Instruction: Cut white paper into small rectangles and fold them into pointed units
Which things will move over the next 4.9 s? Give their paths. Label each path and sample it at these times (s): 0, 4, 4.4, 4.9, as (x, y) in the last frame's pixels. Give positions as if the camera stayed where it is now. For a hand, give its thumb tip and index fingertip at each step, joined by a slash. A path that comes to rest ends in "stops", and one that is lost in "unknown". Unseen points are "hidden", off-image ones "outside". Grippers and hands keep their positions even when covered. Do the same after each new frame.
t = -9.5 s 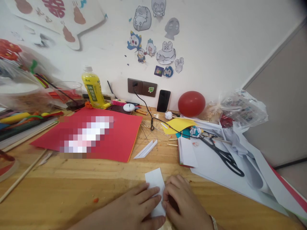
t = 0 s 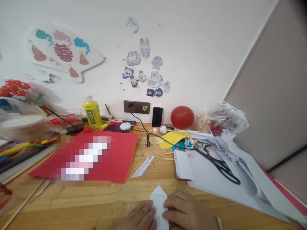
small white folded paper: (160, 208) (169, 222) stops
right hand: (166, 229)/(163, 219) (171, 206)/(172, 207) stops

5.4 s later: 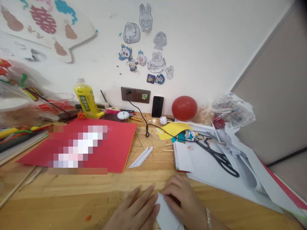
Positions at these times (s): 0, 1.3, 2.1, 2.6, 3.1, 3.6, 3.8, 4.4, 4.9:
small white folded paper: (166, 214) (165, 218) (168, 218) (169, 215) (164, 200) (157, 193) (156, 193) (154, 192) (154, 190)
left hand: (151, 221)/(159, 208) (155, 224)/(159, 207) (145, 225)/(159, 207) unknown
right hand: (167, 192)/(162, 198) (167, 206)/(158, 201) (170, 200)/(167, 203) (174, 197)/(172, 203) (176, 201)/(171, 196) (167, 193)/(167, 195) (166, 191)/(166, 197) (161, 201)/(165, 200) (166, 193)/(166, 198)

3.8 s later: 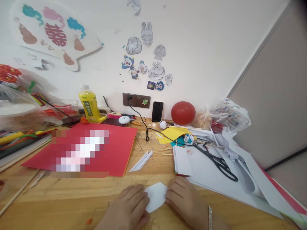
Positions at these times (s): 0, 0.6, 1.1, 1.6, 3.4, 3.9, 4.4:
left hand: (150, 207)/(151, 203) (143, 203)/(141, 215) (144, 197)/(142, 211) (141, 194)/(143, 203) (141, 206)/(148, 202) unknown
right hand: (166, 195)/(166, 201) (160, 205)/(164, 205) (166, 197)/(166, 202) (166, 195)/(166, 201) (166, 200)/(164, 204) (166, 202)/(164, 205) (158, 208)/(153, 203)

